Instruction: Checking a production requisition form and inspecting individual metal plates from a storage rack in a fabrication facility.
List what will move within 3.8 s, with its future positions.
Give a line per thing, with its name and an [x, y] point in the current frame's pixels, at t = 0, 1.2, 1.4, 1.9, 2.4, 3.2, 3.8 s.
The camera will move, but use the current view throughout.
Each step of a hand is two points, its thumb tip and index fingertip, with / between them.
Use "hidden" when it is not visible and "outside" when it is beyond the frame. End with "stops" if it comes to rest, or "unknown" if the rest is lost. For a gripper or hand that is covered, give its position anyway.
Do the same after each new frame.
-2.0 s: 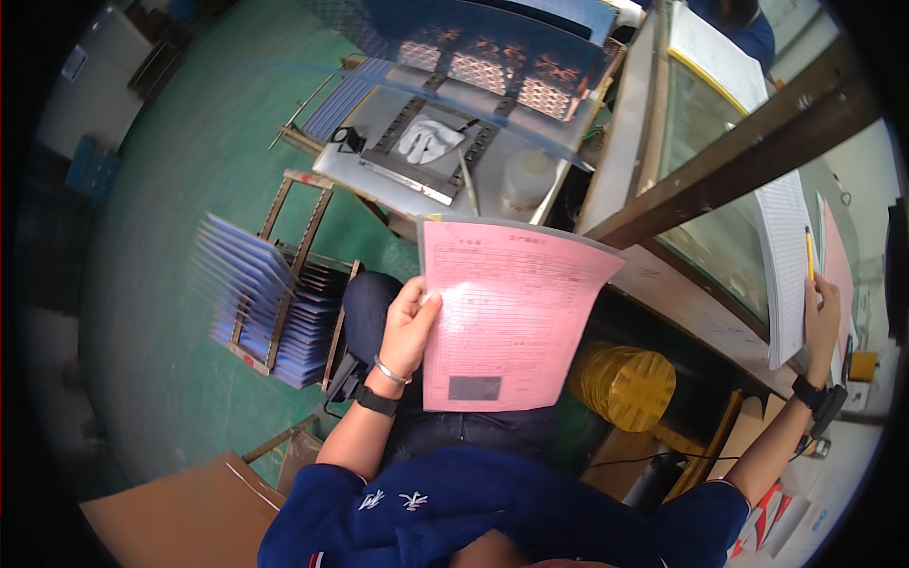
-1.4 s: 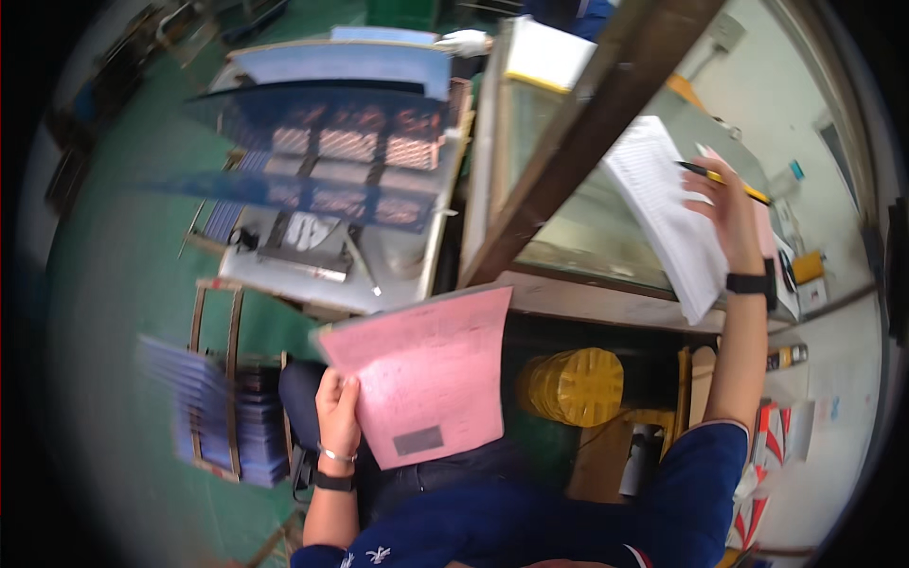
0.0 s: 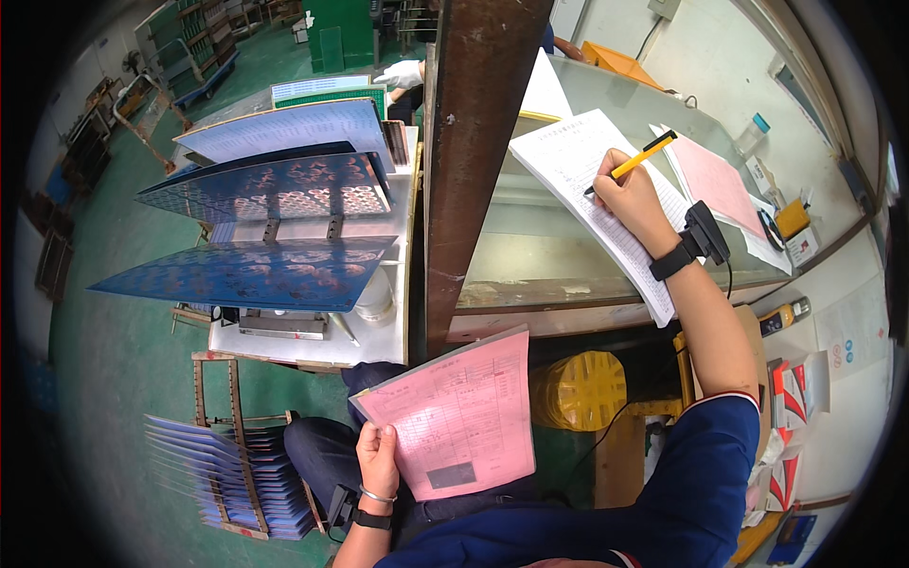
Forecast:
pink form in clear plastic sleeve: [457, 416] [451, 415] [448, 411] [441, 411] stops
yellow pen: [632, 162] [651, 148] [668, 142] [669, 148] [665, 146] [667, 140] [674, 135]
left hand: [392, 428]/[392, 426] [390, 429]/[391, 417] [390, 426]/[386, 409] [380, 433]/[375, 415] stops
right hand: [597, 181]/[603, 184] [615, 153]/[616, 163] [636, 139]/[632, 142] [638, 155]/[640, 162] [635, 155]/[637, 161] [641, 141]/[643, 154] [646, 136]/[650, 147]

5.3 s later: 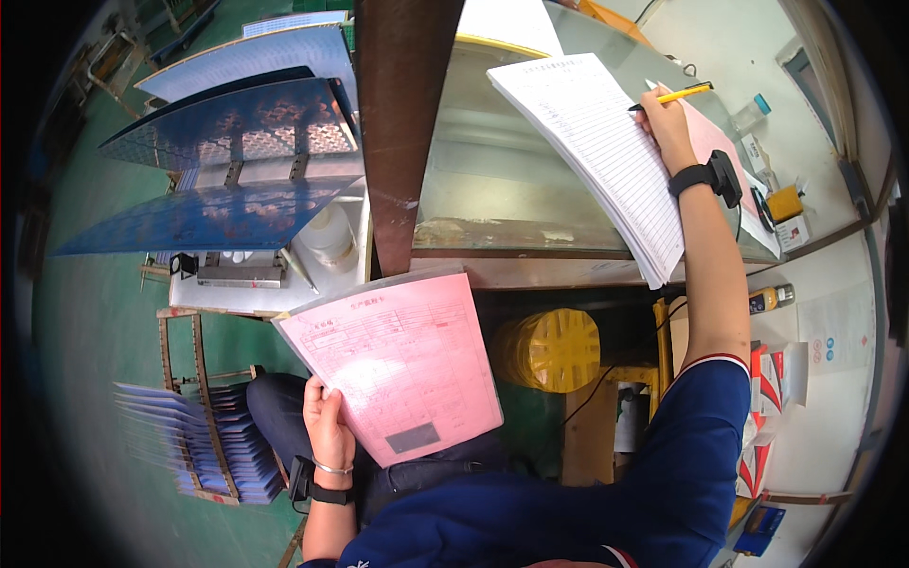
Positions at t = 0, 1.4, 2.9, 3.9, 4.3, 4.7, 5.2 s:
pink form in clear plastic sleeve: [402, 366] [405, 362] [374, 360] [383, 339] [377, 336] [384, 334] [385, 336]
yellow pen: [673, 97] [676, 97] [476, 412] [486, 424] [432, 382] [422, 393] [419, 393]
left hand: [336, 390]/[330, 373] [339, 387]/[333, 370] [349, 412]/[331, 389] [395, 433]/[396, 406] [336, 438]/[342, 409] [329, 441]/[335, 412] [328, 441]/[337, 413]
right hand: [643, 95]/[646, 108] [642, 97]/[647, 109] [467, 387]/[462, 367] [454, 391]/[456, 365] [393, 374]/[381, 363] [385, 385]/[391, 381] [385, 383]/[389, 380]

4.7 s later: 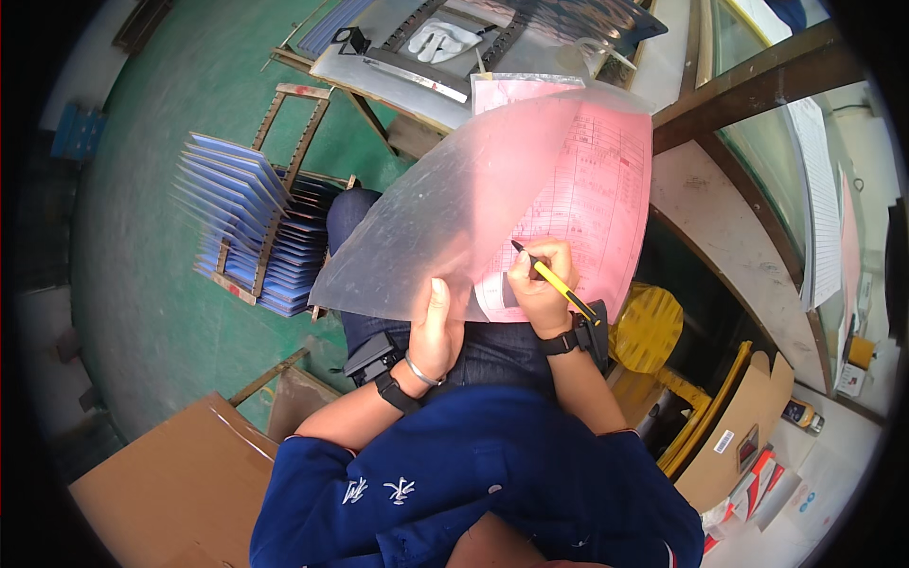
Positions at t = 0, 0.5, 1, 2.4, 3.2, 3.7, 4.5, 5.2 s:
pink form in clear plastic sleeve: [561, 202] [561, 205] [562, 204] [559, 205] [535, 205] [502, 213] [335, 203] [325, 141]
yellow pen: [555, 281] [552, 280] [555, 281] [573, 278] [761, 318] [800, 165] [810, 161] [810, 161]
left hand: [435, 278]/[457, 252] [436, 278]/[459, 253] [437, 277]/[461, 253] [437, 276]/[461, 250] [480, 302]/[481, 270] [443, 342]/[435, 266] [336, 284]/[334, 262] [263, 233]/[272, 203]
right hand: [522, 253]/[534, 253] [522, 251]/[532, 251] [526, 253]/[535, 250] [536, 252]/[548, 252] [785, 267]/[799, 247] [829, 202]/[833, 203] unknown

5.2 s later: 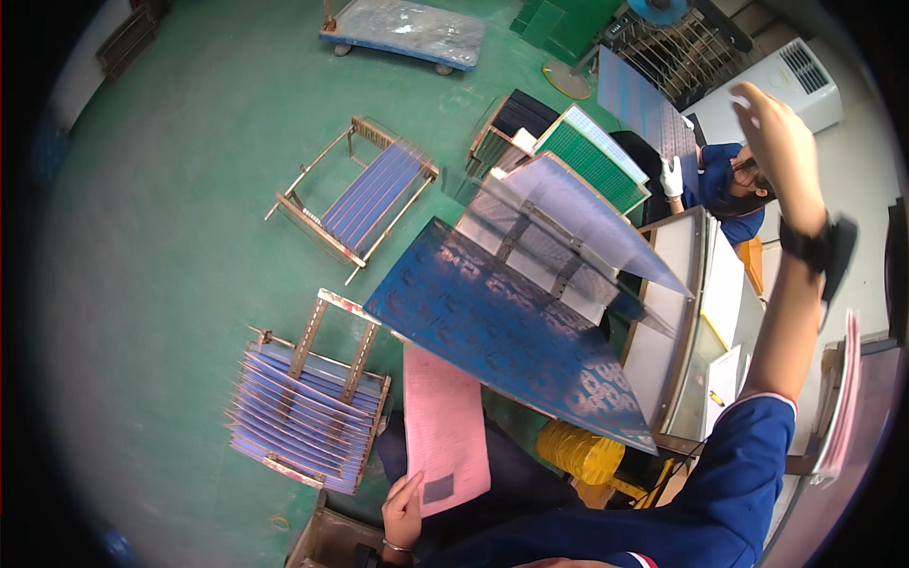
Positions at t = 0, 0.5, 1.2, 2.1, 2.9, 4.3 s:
pink form in clear plastic sleeve: [445, 426] [366, 455] [370, 489] [381, 499] [377, 509] [376, 513]
light blue plate with yellow edge: [606, 143] [596, 140] [583, 156] hidden [279, 461] [296, 473]
left hand: [413, 493]/[420, 476] [378, 516]/[367, 491] [381, 529]/[371, 503] [386, 562]/[379, 563] [382, 554]/[381, 546] [390, 552]/[393, 548]
right hand: [740, 107]/[740, 94] [625, 173]/[625, 161] [613, 168]/[615, 170] unknown

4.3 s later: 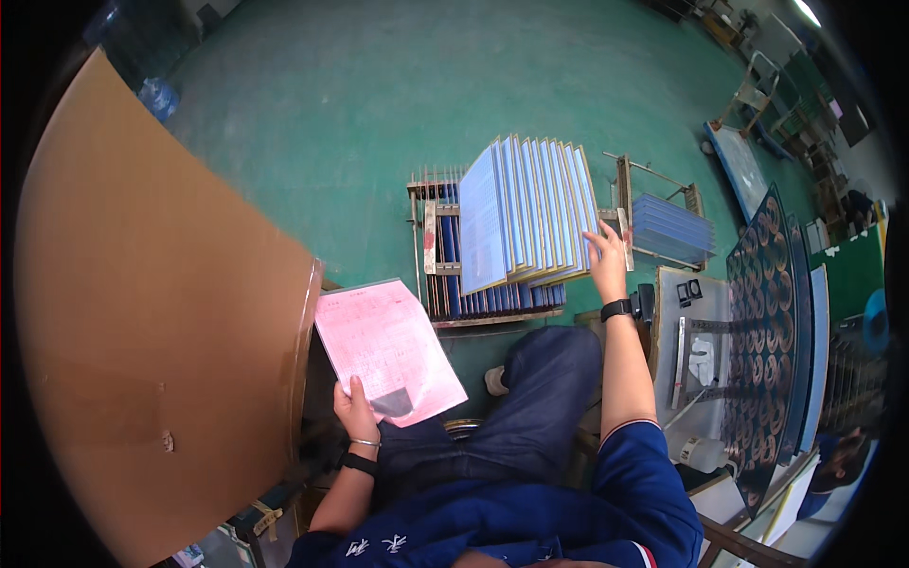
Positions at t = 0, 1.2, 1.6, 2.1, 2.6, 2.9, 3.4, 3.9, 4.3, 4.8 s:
pink form in clear plastic sleeve: [388, 352] [386, 348] [384, 343] [476, 343] [556, 211] [537, 215] [537, 215] [581, 208] [590, 202] [585, 192]
left hand: [353, 378]/[360, 380] [353, 375]/[358, 372] [353, 372]/[359, 374] [417, 377]/[421, 362] [415, 356]/[421, 333] [414, 359]/[419, 343] [415, 323]/[420, 312] [425, 332]/[432, 323] [450, 303]/[457, 292] [439, 342]/[445, 333]
right hand: [592, 243]/[588, 233] [527, 238]/[523, 221] [504, 235]/[499, 208] [503, 318]/[489, 289] [622, 219]/[629, 188] [625, 216]/[635, 196] [601, 242]/[606, 235] [641, 202]/[641, 198] [635, 161]/[635, 158] [635, 141]/[633, 141]

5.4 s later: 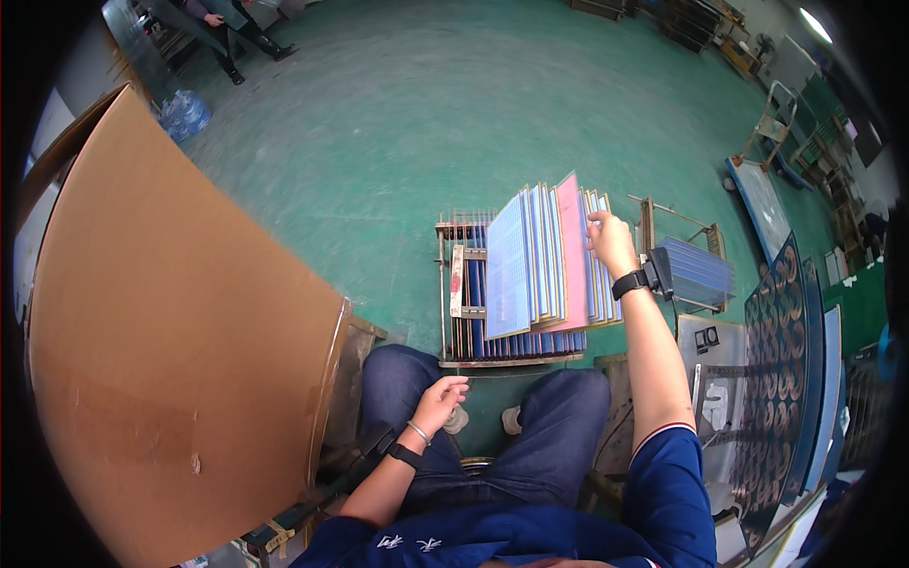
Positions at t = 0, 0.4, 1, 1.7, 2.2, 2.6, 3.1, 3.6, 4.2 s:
pink form in clear plastic sleeve: [572, 253] [572, 253] [577, 286] [592, 164] outside [52, 318] [89, 460] [104, 506] hidden
light blue plate with yellow edge: [506, 267] [506, 267] [508, 293] [476, 246] [191, 307] [137, 500] outside hidden hidden
slotted metal rack of blue plates: [554, 270] [554, 270] [556, 292] [544, 214] [281, 184] [124, 391] [144, 474] [145, 489] [140, 494]
left hand: [457, 389]/[465, 379] [420, 337]/[423, 329] [457, 308]/[453, 300] [398, 313]/[387, 295] [202, 460]/[186, 429] [201, 555]/[182, 538] outside outside [320, 546]/[320, 541]
right hand: [594, 225]/[594, 222] [664, 264]/[667, 255] [655, 295]/[652, 298] [676, 190]/[674, 196] [544, 15]/[547, 38] [259, 116]/[276, 133] [195, 234]/[208, 235] [198, 259]/[209, 255] [464, 331]/[467, 342]

